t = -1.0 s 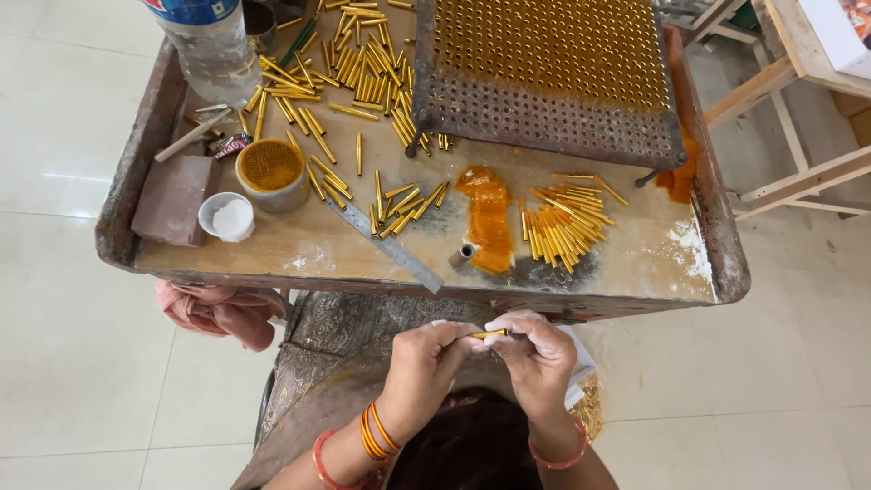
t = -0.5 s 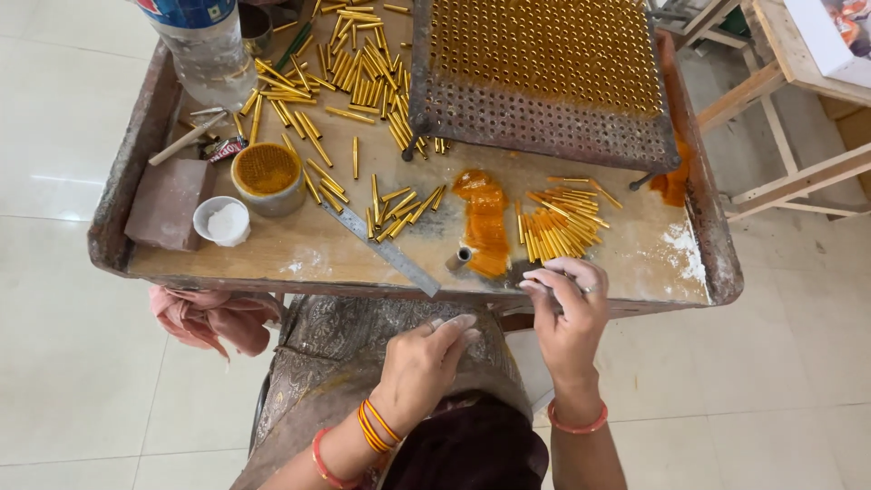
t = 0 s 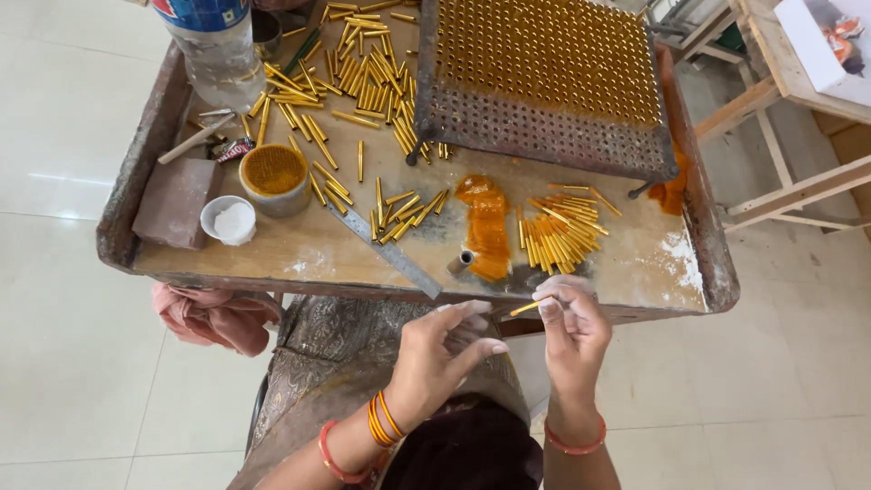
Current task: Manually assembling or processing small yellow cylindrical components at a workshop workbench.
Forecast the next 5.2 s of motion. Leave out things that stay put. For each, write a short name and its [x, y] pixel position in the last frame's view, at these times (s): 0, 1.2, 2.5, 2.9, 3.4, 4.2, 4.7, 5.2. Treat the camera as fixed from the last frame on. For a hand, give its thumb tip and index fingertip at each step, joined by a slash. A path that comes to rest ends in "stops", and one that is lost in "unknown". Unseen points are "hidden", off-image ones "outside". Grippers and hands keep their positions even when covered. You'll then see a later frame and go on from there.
gold cylindrical tube: [527, 308] hidden hidden hidden [511, 333] [482, 336] [485, 351] [474, 350]
left hand: [497, 340]/[486, 307] [444, 202]/[442, 195] [449, 338]/[478, 352] [471, 339]/[504, 356] [488, 333]/[492, 309] [486, 348]/[491, 336] [471, 347]/[472, 335] [455, 334]/[458, 335]
right hand: [545, 301]/[541, 297] [477, 274]/[489, 252] [454, 277]/[473, 255] [477, 257]/[487, 242] [541, 330]/[536, 322] [501, 354]/[512, 349] [487, 364]/[492, 343] [478, 364]/[472, 340]

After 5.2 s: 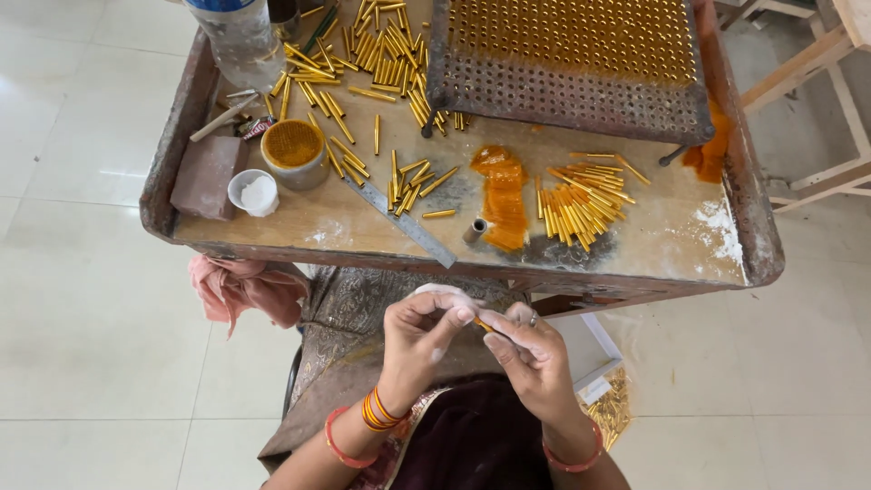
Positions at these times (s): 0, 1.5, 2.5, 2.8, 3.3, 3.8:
gold cylindrical tube: [485, 325] [450, 264] hidden hidden hidden hidden
gold cylindrical tube: [438, 214] [438, 214] [453, 219] [511, 304] [529, 293] hidden
left hand: [465, 309]/[468, 309] [429, 283]/[419, 243] [449, 231]/[453, 215] [502, 310]/[504, 263] [522, 302]/[481, 225] [513, 305]/[471, 224]
right hand: [489, 339]/[483, 316] [463, 285]/[464, 267] [517, 216]/[517, 195] [507, 202]/[508, 192] [578, 228]/[570, 187] [558, 227]/[559, 181]

